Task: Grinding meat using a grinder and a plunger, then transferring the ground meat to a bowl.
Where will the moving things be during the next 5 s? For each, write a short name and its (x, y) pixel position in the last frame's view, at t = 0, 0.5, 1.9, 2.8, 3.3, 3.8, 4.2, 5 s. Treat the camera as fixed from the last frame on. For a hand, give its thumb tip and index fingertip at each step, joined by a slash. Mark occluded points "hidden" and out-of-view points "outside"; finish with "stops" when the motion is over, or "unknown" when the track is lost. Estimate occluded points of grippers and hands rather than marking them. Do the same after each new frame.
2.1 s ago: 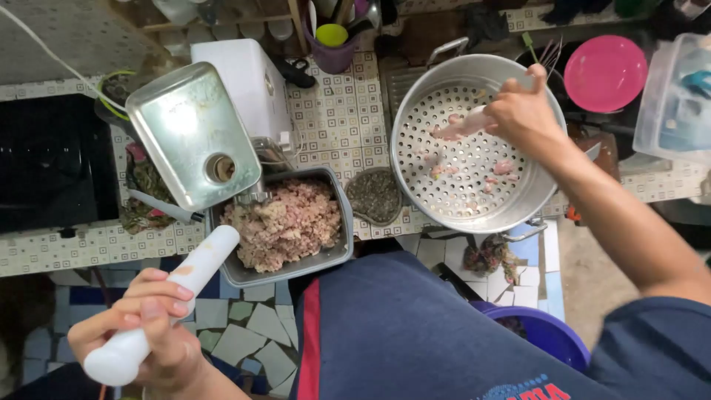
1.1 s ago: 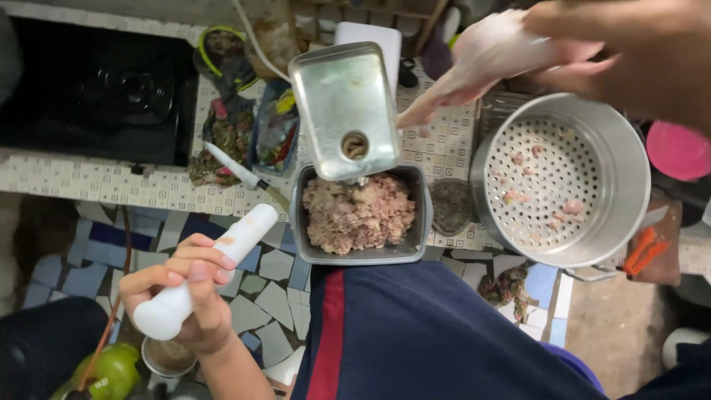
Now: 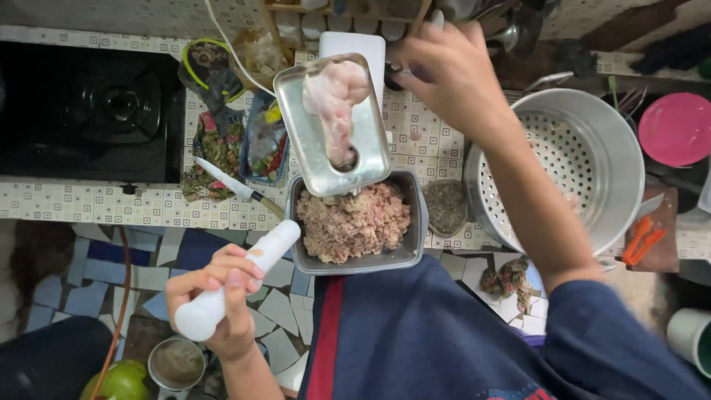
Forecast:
white plastic plunger: (242, 276) (239, 290) (210, 298) (278, 195) (321, 177) (215, 270) (210, 285) (222, 264)
long strip of raw chicken: (336, 106) (336, 106) (343, 121) (420, 99) (452, 115) (343, 137) (334, 149) (336, 159)
left hand: (233, 270)/(215, 286) (227, 283)/(212, 301) (209, 291)/(194, 306) (296, 190)/(278, 178) (358, 170)/(353, 163) (228, 259)/(227, 260) (222, 275)/(214, 276) (235, 255)/(207, 260)
right hand: (402, 79)/(398, 71) (418, 134)/(420, 141) (369, 115)/(328, 100) (435, 68)/(441, 65) (479, 106)/(480, 79) (389, 121)/(337, 120) (356, 149)/(341, 129) (353, 174)/(353, 156)

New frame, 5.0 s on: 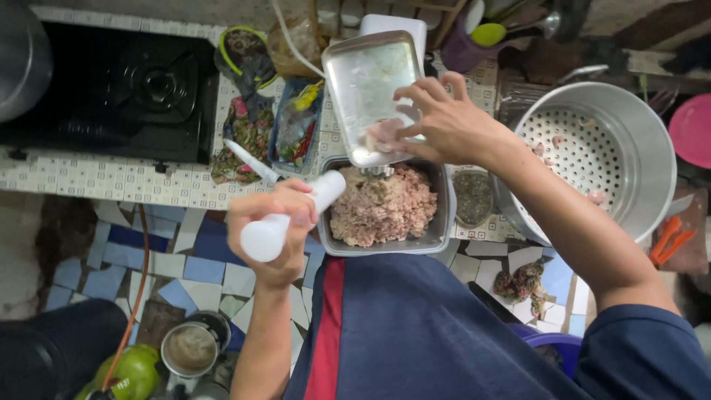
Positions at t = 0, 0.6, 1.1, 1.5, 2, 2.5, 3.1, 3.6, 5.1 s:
white plastic plunger: (293, 213) (389, 118) (398, 105) hidden hidden hidden hidden hidden (395, 135)
long strip of raw chicken: (381, 137) (397, 140) (418, 144) hidden hidden hidden hidden hidden hidden
left hand: (306, 206)/(281, 208) (418, 95)/(410, 100) (442, 88)/(429, 92) (439, 88)/(428, 31) (399, 95)/(388, 60) (369, 125)/(360, 105) (367, 117)/(358, 106) (360, 125)/(351, 120) (430, 124)/(417, 141)
right hand: (400, 150)/(398, 134) (475, 107)/(482, 74) (440, 30)/(444, 7) (328, 56)/(316, 41) (333, 34)/(327, 29) (347, 44)/(343, 50) (334, 39)/(342, 61) (324, 54)/(338, 69) (439, 65)/(441, 57)

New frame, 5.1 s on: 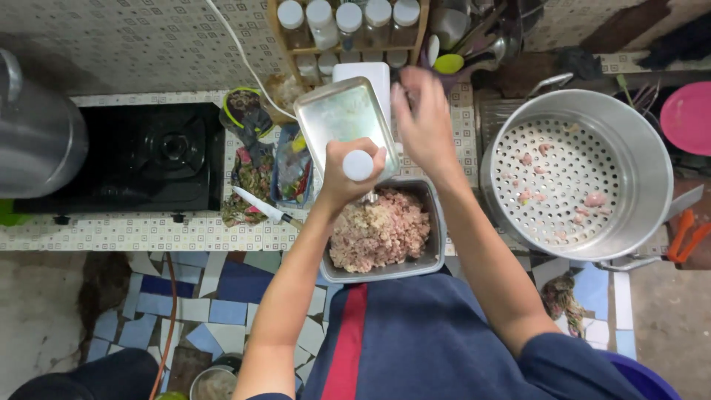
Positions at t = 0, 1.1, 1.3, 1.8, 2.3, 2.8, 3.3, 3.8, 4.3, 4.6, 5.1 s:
white plastic plunger: (358, 166) (333, 150) (337, 159) (327, 168) (337, 211) (301, 242) (271, 218) (283, 229) (325, 252) (344, 233) (291, 218)
small pink meat chunk: (594, 200) (594, 200) (594, 200) (594, 200) (596, 202) (584, 215) (509, 102) hidden hidden hidden hidden
small pale yellowish scrap: (573, 128) (573, 128) (573, 128) (573, 128) (573, 128) (573, 128) (573, 128) (573, 128) (580, 131) (566, 107) (433, 109)
left hand: (387, 152)/(379, 168) (358, 127)/(358, 153) (361, 146)/(350, 156) (325, 158)/(320, 160) (300, 211)/(311, 223) (266, 248)/(272, 251) (249, 217)/(255, 228) (250, 231)/(258, 244) (317, 264)/(316, 294) (314, 241)/(334, 269) (265, 219)/(281, 233)
right hand: (388, 102)/(393, 94) (373, 167)/(381, 157) (372, 166)/(379, 157) (487, 168)/(487, 161) (597, 200)/(591, 204) (583, 209)/(592, 217) (498, 100)/(517, 97) (569, 143)/(574, 141) (568, 138)/(565, 139) (566, 111)/(562, 117) (425, 109)/(425, 109)

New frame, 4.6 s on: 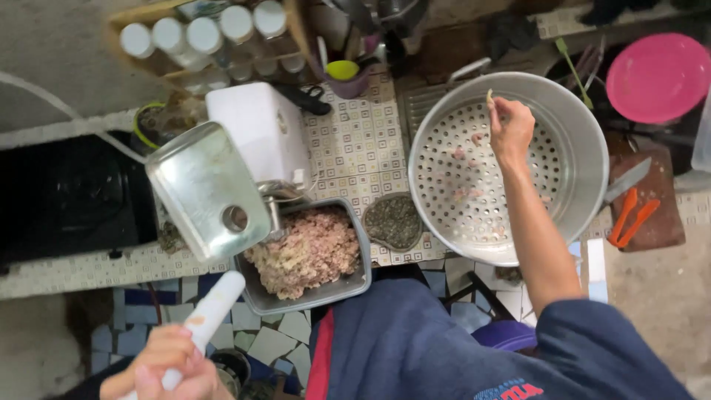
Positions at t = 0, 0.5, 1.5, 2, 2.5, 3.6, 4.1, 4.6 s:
white plastic plunger: (198, 331) (125, 335) (199, 344) (185, 351) (138, 349) (223, 361) (215, 314) (209, 301)
small pale yellowish scrap: (490, 98) (259, 193) hidden hidden hidden hidden hidden hidden
small reddish meat scrap: (477, 138) (477, 138) (480, 141) (466, 160) (366, 173) hidden hidden hidden
left hand: (150, 360)/(184, 378) (87, 349)/(118, 351) (138, 378)/(171, 384) (130, 376)/(167, 389) (105, 364)/(111, 369) (163, 391)/outside (167, 353)/(164, 345) (165, 320)/(169, 337)
right hand: (490, 103)/(489, 108) (254, 191)/(253, 193) (474, 138)/(478, 139) (468, 156)/(464, 164) (367, 162)/(369, 181) (453, 150)/(454, 153) (609, 279)/(613, 281) outside

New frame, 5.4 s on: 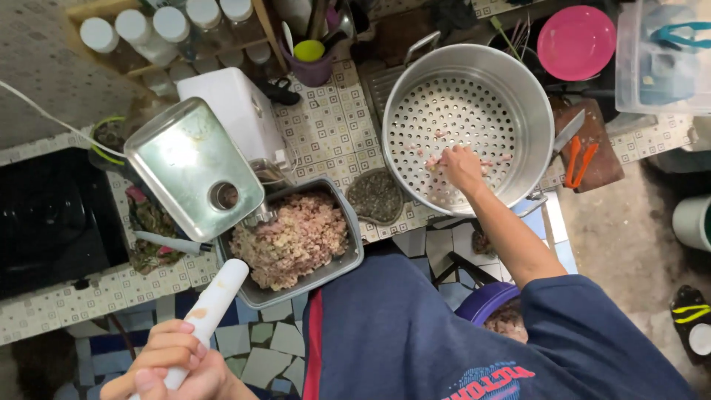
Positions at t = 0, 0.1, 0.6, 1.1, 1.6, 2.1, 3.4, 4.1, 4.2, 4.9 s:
white plastic plunger: (198, 328) (205, 325) (202, 332) (169, 352) (155, 357) (181, 328) (130, 249) (153, 313) (161, 314) (165, 338)
left hand: (138, 365)/(166, 371) (146, 361)/(167, 365) (153, 367)/(168, 369) (130, 378)/(142, 379) (122, 379)/(134, 387) (130, 365)/(146, 371) (144, 220)/(155, 229) (130, 316)/(150, 324) (134, 319)/(155, 326) (136, 344)/(154, 353)
right hand: (440, 158)/(445, 162) (448, 158)/(446, 167) (427, 161)/(428, 161) (411, 148)/(413, 148) (245, 196)/(229, 192) (444, 143)/(442, 130) (271, 142)/(259, 148) (424, 167)/(425, 159) (426, 165)/(426, 162) (408, 147)/(411, 146)

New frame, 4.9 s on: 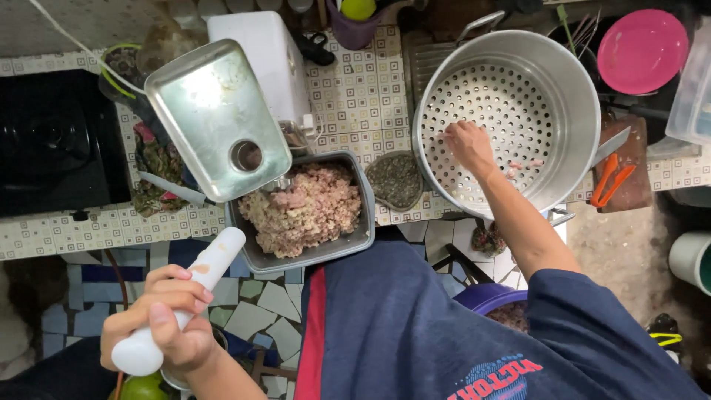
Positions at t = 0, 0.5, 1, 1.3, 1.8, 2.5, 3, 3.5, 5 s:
white plastic plunger: (183, 298) (164, 306) (160, 302) (139, 299) (142, 301) (256, 279) (250, 291) (235, 297) (242, 295)
left hand: (155, 301)/(171, 311) (135, 309)/(149, 322) (146, 305)/(152, 317) (129, 301)/(139, 313) (128, 307)/(149, 319) (205, 308)/(244, 322) (198, 327)/(240, 334) (182, 327)/(229, 337) (215, 305)/(229, 321)
right hand: (442, 133)/(444, 133) (444, 143)/(442, 131) (441, 116)/(444, 118) (323, 123)/(322, 124) (438, 106)/(439, 97) (510, 176)/(513, 175) (530, 160)/(536, 169) (534, 160)/(542, 167) (492, 196)/(500, 191)

